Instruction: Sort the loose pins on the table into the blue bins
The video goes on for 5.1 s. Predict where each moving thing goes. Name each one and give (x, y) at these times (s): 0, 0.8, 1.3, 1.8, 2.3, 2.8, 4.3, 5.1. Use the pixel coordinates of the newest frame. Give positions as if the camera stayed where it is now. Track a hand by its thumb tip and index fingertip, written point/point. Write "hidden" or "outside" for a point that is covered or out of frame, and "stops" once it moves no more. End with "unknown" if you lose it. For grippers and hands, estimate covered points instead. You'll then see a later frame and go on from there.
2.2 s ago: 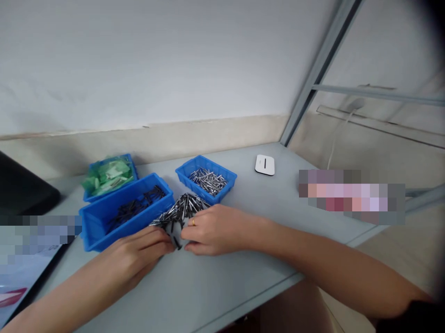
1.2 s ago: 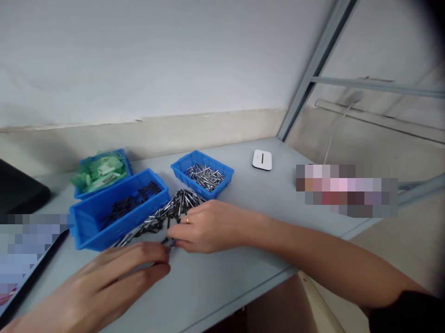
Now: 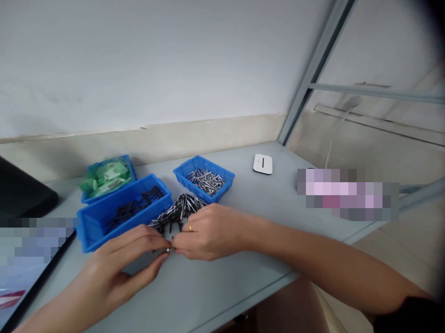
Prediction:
silver pin: (165, 250) (160, 245) (160, 243) (155, 243) (156, 237) (154, 237) (155, 238) (148, 239)
left hand: (163, 255)/(171, 251) (165, 248)/(167, 247) (160, 248)/(165, 244) (158, 245)/(162, 246) (156, 244)/(159, 239) (158, 238)/(160, 236) (160, 243)/(160, 240) (162, 239)/(157, 237)
right hand: (176, 250)/(190, 245) (179, 245)/(178, 245) (182, 246)/(177, 246) (183, 245)/(162, 243) (182, 241)/(170, 240) (183, 239)/(164, 235) (181, 239)/(166, 236) (183, 239)/(169, 236)

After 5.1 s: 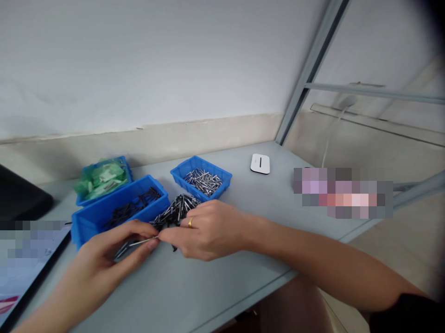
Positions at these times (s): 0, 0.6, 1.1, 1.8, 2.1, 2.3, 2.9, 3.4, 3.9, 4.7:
silver pin: (144, 241) (149, 239) (147, 240) (148, 240) (149, 240) (150, 240) (151, 240) (149, 239) (139, 238) (154, 241)
left hand: (158, 241)/(153, 239) (151, 242)/(148, 240) (156, 243)/(157, 242) (156, 241)/(158, 239) (156, 242)/(157, 239) (156, 243)/(156, 241) (156, 243)/(156, 240) (154, 245)/(150, 241) (150, 236)/(146, 240) (157, 243)/(159, 244)

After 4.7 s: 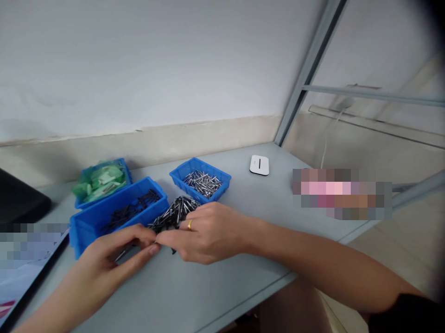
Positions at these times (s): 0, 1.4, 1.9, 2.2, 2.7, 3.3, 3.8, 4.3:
silver pin: (153, 243) (155, 243) (147, 243) (145, 240) (152, 241) (146, 243) (146, 241) (162, 244)
left hand: (156, 245)/(158, 246) (157, 246)/(157, 248) (157, 244)/(156, 241) (153, 244)/(153, 241) (155, 245)/(154, 246) (159, 246)/(160, 245) (155, 246)/(151, 248) (162, 252)/(157, 258)
right hand: (176, 242)/(161, 239) (176, 245)/(164, 241) (177, 244)/(168, 242) (177, 248)/(166, 244) (176, 244)/(160, 241) (178, 245)/(171, 242) (179, 243)/(161, 242) (173, 238)/(178, 240)

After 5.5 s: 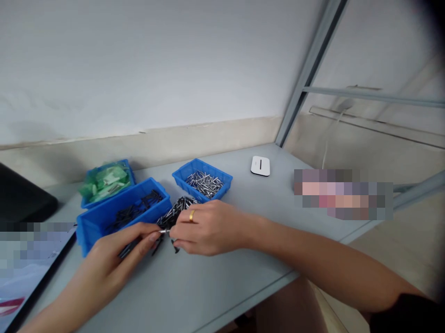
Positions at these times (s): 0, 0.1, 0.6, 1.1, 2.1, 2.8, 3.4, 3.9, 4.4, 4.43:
left hand: (160, 239)/(162, 238) (160, 240)/(161, 239) (160, 246)/(166, 232) (169, 257)/(178, 254) (169, 261)/(176, 259) (169, 261)/(178, 257) (169, 259)/(176, 256) (167, 254)/(171, 256) (166, 257)/(174, 259) (166, 257)/(174, 259)
right hand: (174, 241)/(175, 235) (174, 244)/(179, 239) (190, 200)/(196, 201) (193, 198)/(202, 196) (184, 249)/(171, 245) (182, 242)/(190, 243) stops

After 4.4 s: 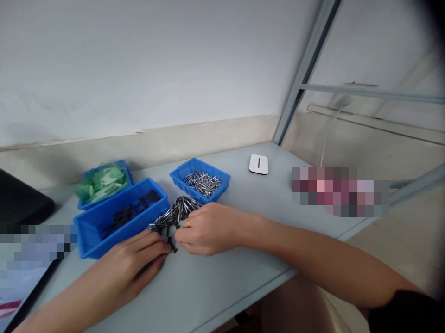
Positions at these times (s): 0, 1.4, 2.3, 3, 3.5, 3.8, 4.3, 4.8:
black screw: hidden (172, 243) (172, 247) (166, 255) (164, 252) (167, 245) (166, 239) (167, 238)
left hand: (164, 257)/(172, 259) (161, 252)/(164, 253) (164, 255)/(170, 254) (160, 254)/(168, 258) (164, 255)/(166, 262) (165, 253)/(167, 254) (158, 248)/(166, 243) (157, 247)/(162, 240)
right hand: (181, 244)/(189, 241) (178, 245)/(184, 238) (172, 254)/(185, 244) (165, 263)/(185, 245) (175, 249)/(181, 249) (173, 242)/(184, 242) (176, 237)/(187, 236) (176, 237)/(186, 235)

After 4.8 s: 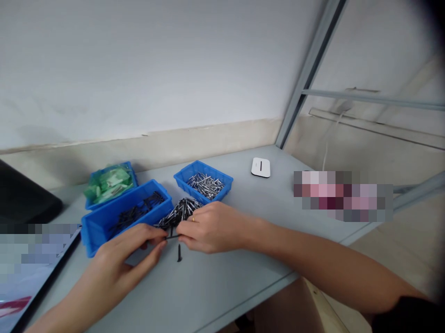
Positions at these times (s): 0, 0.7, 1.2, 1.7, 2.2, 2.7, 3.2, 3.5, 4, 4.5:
black screw: (172, 238) (173, 241) (158, 250) (164, 248) (165, 253) (166, 251) (167, 251) (168, 252) (170, 252) (167, 237)
left hand: (162, 247)/(167, 240) (164, 250)/(169, 246) (157, 250)/(157, 256) (164, 249)/(165, 255) (165, 255)/(169, 262) (169, 259)/(175, 261) (163, 268)/(172, 272) (166, 265)/(171, 271) (166, 257)/(167, 264) (160, 246)/(161, 243)
right hand: (180, 237)/(189, 236) (180, 241)/(190, 239) (181, 245)/(189, 243) (182, 246)/(173, 246) (181, 246)/(182, 250) (178, 251)/(188, 252) (181, 261)/(164, 263) (182, 253)/(177, 258) (180, 244)/(187, 245) (182, 234)/(188, 234)

